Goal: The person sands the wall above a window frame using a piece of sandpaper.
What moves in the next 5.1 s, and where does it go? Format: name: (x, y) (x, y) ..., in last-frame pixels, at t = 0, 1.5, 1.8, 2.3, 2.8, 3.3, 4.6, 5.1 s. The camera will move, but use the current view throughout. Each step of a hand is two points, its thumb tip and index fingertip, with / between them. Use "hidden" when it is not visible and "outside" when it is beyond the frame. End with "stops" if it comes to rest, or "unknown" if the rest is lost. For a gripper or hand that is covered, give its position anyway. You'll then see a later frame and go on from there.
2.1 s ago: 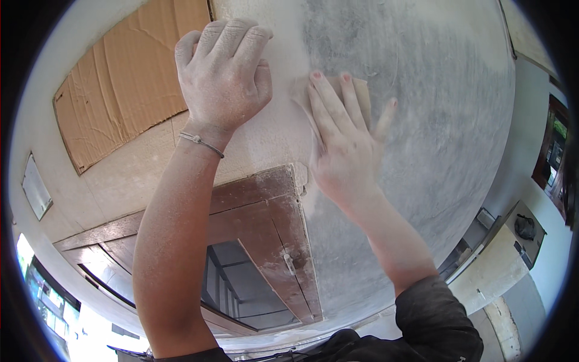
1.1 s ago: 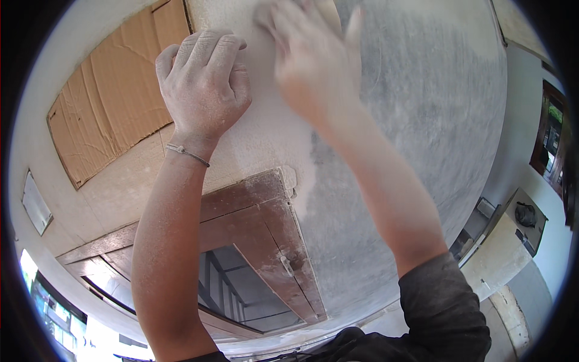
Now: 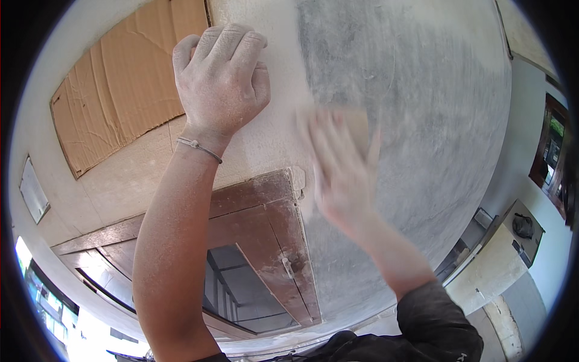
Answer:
reddish-brown sandpaper sheet: (335, 140) (312, 113) (320, 170) (323, 169) (317, 158) (322, 109) (326, 97) (330, 67)
left hand: (244, 57)/(260, 48) (232, 57)/(258, 39) (232, 61)/(255, 40) (228, 59)/(255, 39) (226, 54)/(256, 37) (238, 53)/(258, 36) (243, 64)/(262, 38) (246, 63)/(265, 37)
right hand: (317, 145)/(306, 110) (282, 130)/(287, 83) (295, 186)/(297, 151) (299, 184)/(302, 148) (294, 173)/(298, 136) (293, 132)/(295, 92) (307, 125)/(308, 88) (319, 91)/(312, 57)

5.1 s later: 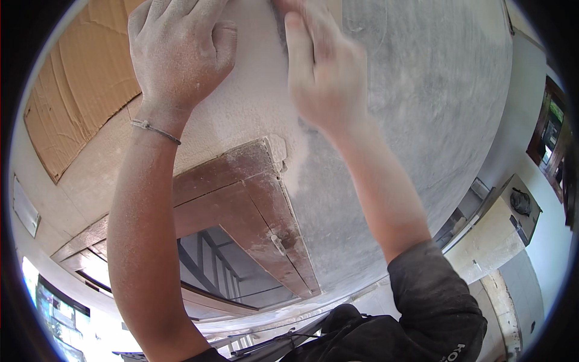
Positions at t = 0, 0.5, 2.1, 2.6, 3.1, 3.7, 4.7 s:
reddish-brown sandpaper sheet: (309, 20) (301, 54) (315, 157) (318, 136) (319, 173) (312, 119) (310, 128)
left hand: (209, 24)/outside (202, 21)/outside (189, 20)/outside unknown
right hand: (298, 47)/(287, 10) (279, 92)/(271, 49) (299, 186)/(298, 153) (299, 172)/(300, 136) (302, 188)/(303, 156) (293, 156)/(292, 121) (291, 160)/(289, 125)

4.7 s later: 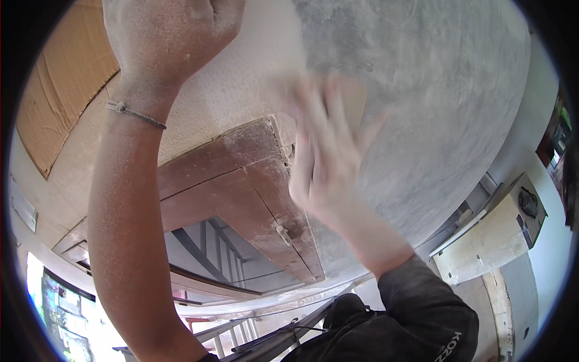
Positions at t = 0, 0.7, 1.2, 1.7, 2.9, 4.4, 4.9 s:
reddish-brown sandpaper sheet: (324, 107) (353, 162) (336, 114) (343, 153) (341, 138) (355, 248) (403, 210)
right hand: (300, 144)/(298, 103) (322, 184)/(325, 149) (304, 140)/(300, 102) (311, 177)/(310, 143) (313, 158)/(313, 120) (349, 264)/(338, 252) (422, 203)/(408, 195)

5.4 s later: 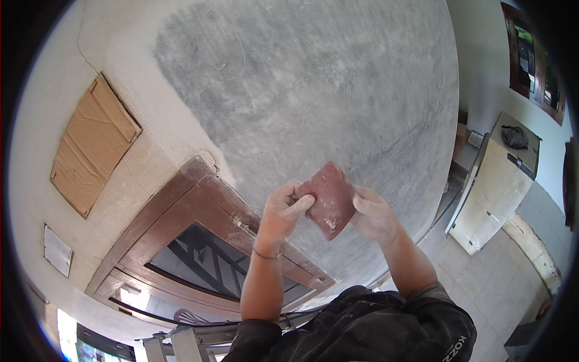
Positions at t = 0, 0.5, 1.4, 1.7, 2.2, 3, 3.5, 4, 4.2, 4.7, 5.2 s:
reddish-brown sandpaper sheet: (327, 200) (325, 212) (276, 195) (268, 192) (278, 204) (241, 155) (238, 142) (253, 152) (226, 119) (243, 153) (235, 139)
left hand: (311, 198)/(312, 193) (332, 204)/(330, 173) (278, 211)/(265, 194) (265, 206)/(261, 196) (267, 207)/(268, 211) (203, 153)/(198, 159) (187, 137)/(187, 134) (193, 135)/(191, 130) (192, 138)/(191, 132) (194, 136)/(193, 130) (190, 136)/(189, 128)
right hand: (358, 188)/(336, 182) (330, 196)/(312, 192) (283, 180)/(270, 179) (281, 189)/(276, 182) (277, 182)/(279, 187) (230, 145)/(241, 147) (225, 138)/(242, 145) (237, 147)/(253, 155) (211, 111)/(229, 121) (229, 141)/(242, 148) (221, 130)/(237, 136)

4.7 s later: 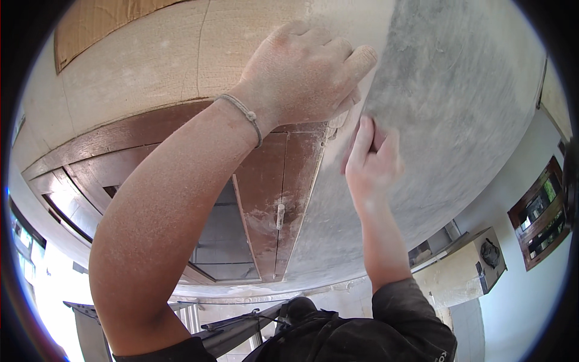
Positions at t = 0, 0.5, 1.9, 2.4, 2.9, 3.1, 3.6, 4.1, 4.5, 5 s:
reddish-brown sandpaper sheet: (369, 140) (374, 119) (371, 108) (367, 137) (370, 93) (368, 119) (360, 134) (380, 85) (384, 79) (383, 77)
left hand: (336, 71)/(348, 65) (331, 66)/(348, 57) (332, 65)/(348, 60) (338, 75)/(353, 58) (353, 68)/(360, 52) (347, 53)/(361, 30) (341, 49)/(359, 25) (342, 47)/(359, 21) (332, 48)/(349, 23) (340, 52)/(359, 23)
right hand: (363, 114)/(369, 132) (367, 94)/(376, 117) (365, 86)/(371, 114) (357, 120)/(365, 144) (360, 70)/(370, 97) (358, 98)/(365, 126) (352, 117)/(359, 138) (368, 63)/(379, 93) (373, 59)/(383, 87) (375, 53)/(382, 80)

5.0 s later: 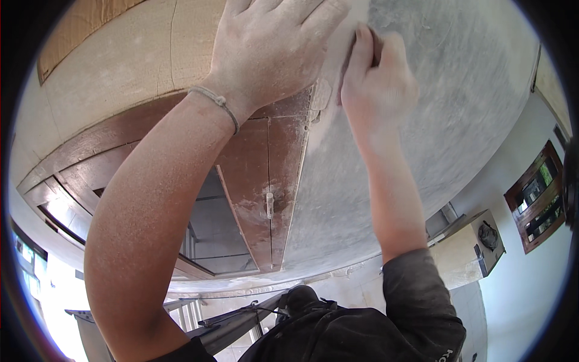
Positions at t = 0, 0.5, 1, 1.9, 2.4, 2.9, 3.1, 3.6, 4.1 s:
reddish-brown sandpaper sheet: (367, 56) (343, 109) (343, 100) (367, 40) (355, 102) (349, 117) (378, 14) (350, 86) (361, 208)
left hand: (319, 32)/(338, 1) (315, 37)/(336, 8) (304, 43)/(325, 8) (292, 31)/(336, 7) (313, 40)/(335, 8) (299, 32)/(342, 9) (285, 35)/(331, 8) (277, 35)/(323, 7) (282, 32)/(310, 13)
right hand: (358, 32)/(367, 60) (333, 90)/(342, 114) (335, 82)/(345, 106) (356, 18)/(369, 49) (342, 78)/(355, 103) (342, 99)/(354, 115) (364, 8)/(373, 34) (343, 70)/(355, 90) (374, 181)/(359, 188)

